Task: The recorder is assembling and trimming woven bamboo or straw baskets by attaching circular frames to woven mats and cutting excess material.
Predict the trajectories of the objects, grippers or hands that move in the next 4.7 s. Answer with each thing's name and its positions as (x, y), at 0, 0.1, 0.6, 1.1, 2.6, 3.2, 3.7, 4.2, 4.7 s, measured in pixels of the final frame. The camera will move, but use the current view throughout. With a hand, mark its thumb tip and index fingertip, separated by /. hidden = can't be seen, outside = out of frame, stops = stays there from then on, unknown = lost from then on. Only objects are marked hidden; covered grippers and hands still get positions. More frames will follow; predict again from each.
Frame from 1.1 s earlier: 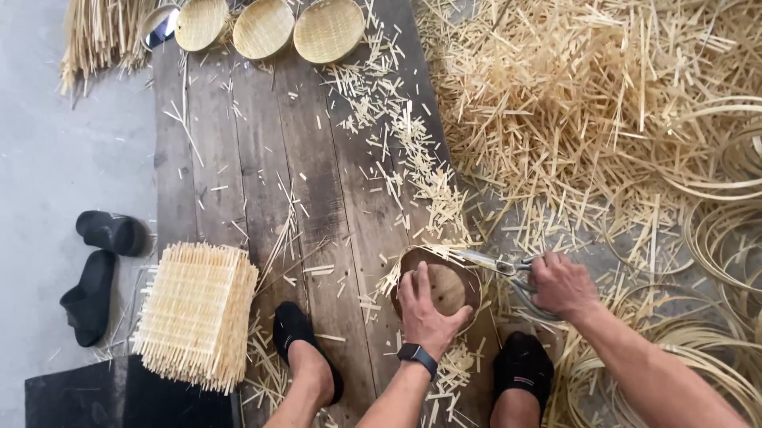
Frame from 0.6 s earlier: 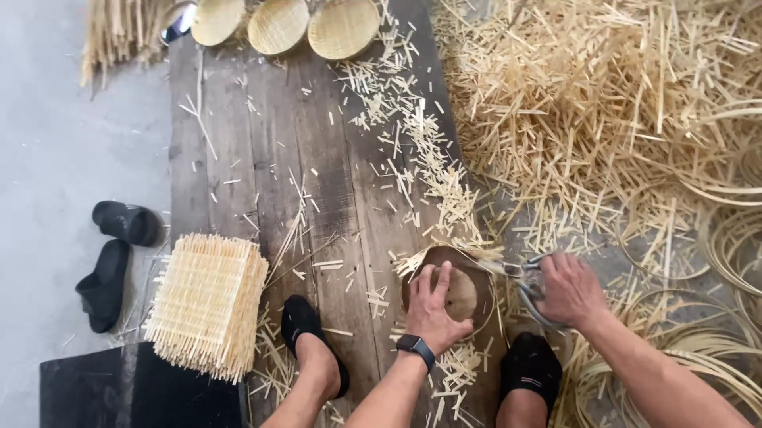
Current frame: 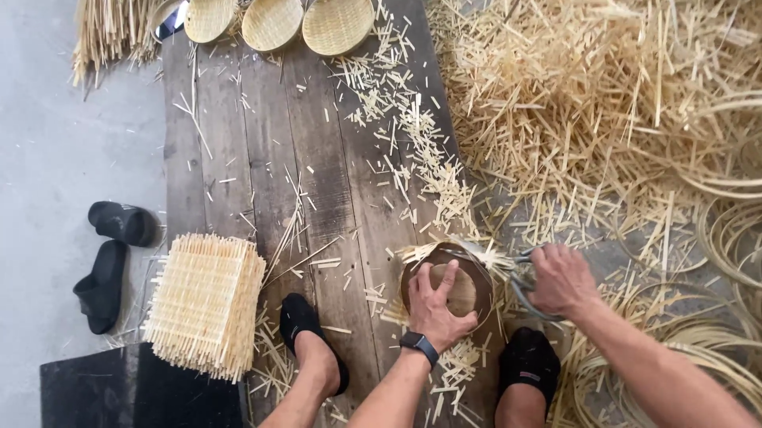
large metal scissors: (514, 266) (518, 265) (515, 261) (516, 266) (512, 270) (558, 248) stops
round wooden mold: (448, 289) (446, 290) (442, 287) (442, 288) (449, 297) (447, 300) (450, 310) (446, 310) (443, 289)
left hand: (471, 315)/(453, 260) (465, 319)/(456, 264) (464, 324)/(446, 266) (449, 324)/(453, 266) (444, 329)/(465, 276) (445, 255)/(435, 243) (461, 260)/(453, 257) (405, 294)/(399, 293) (413, 309)/(421, 307)
right hand: (523, 279)/(544, 264) (539, 276)/(555, 269) (538, 275)/(554, 264) (540, 280)/(553, 262) (522, 283)/(538, 258) (544, 282)/(561, 263) (485, 292)/(491, 295) (488, 309)/(495, 308) (487, 311)/(484, 311)

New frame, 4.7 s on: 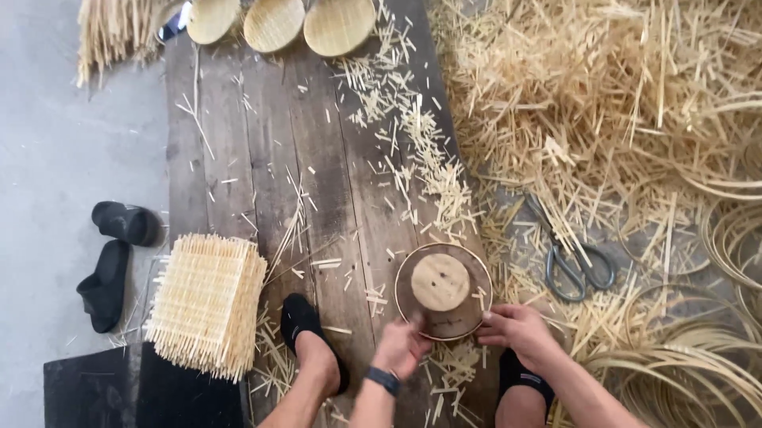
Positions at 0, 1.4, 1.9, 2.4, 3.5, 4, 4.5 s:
round wooden mold: (443, 291) (520, 294) (490, 290) (465, 286) (433, 280) hidden hidden
round woven bamboo basket: hidden (443, 308) (278, 25) outside stops
square woven bamboo mat: (202, 300) (202, 300) (202, 300) (202, 300) (219, 237) (438, 288) (438, 285)
left hand: (413, 312)/(422, 310) (400, 275)/(405, 279) (357, 178)/(373, 198) (426, 276)/(424, 277) (237, 266)/(236, 259) (392, 295)/(379, 284) (394, 294)/(385, 287)
right hand: (487, 314)/(484, 314) (547, 289)/(537, 269) unknown

